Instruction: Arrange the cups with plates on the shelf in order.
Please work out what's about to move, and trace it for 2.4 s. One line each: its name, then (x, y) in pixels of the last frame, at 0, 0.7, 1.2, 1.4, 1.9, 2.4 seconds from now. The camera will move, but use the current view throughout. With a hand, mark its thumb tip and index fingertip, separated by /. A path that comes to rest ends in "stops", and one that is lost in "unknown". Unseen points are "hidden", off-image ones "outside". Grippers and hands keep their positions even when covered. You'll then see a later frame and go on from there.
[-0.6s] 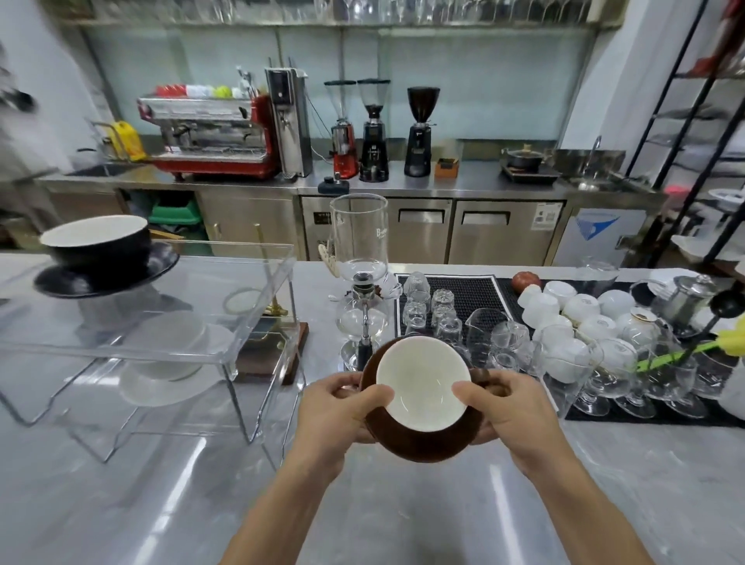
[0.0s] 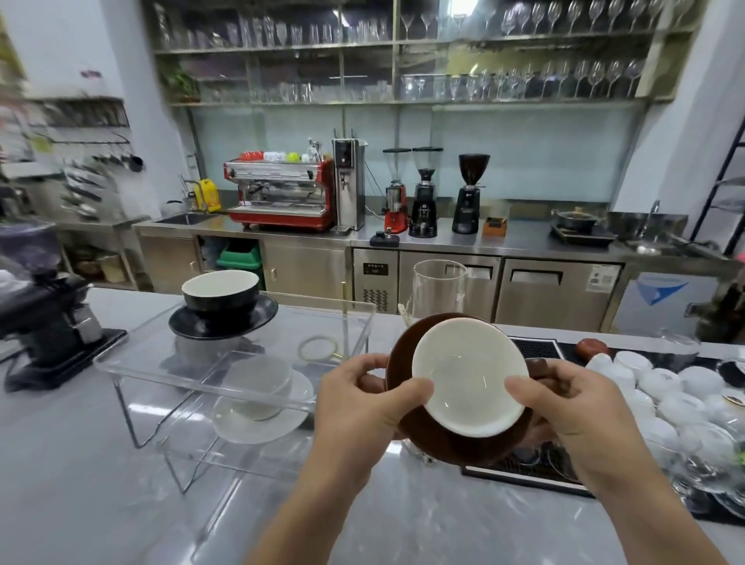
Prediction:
brown cup with saucer: (462, 387) (413, 334) (299, 309) (284, 322) (283, 332) (284, 338)
left hand: (430, 390)/(405, 361) (376, 339)/(355, 314) (261, 312)/(245, 305) (246, 320)/(235, 320) (247, 319)/(244, 343) (247, 314)/(236, 351)
right hand: (505, 383)/(507, 374) (459, 328)/(456, 316) (331, 291)/(340, 297) (315, 299)/(328, 312) (311, 301)/(321, 313) (322, 302)/(338, 327)

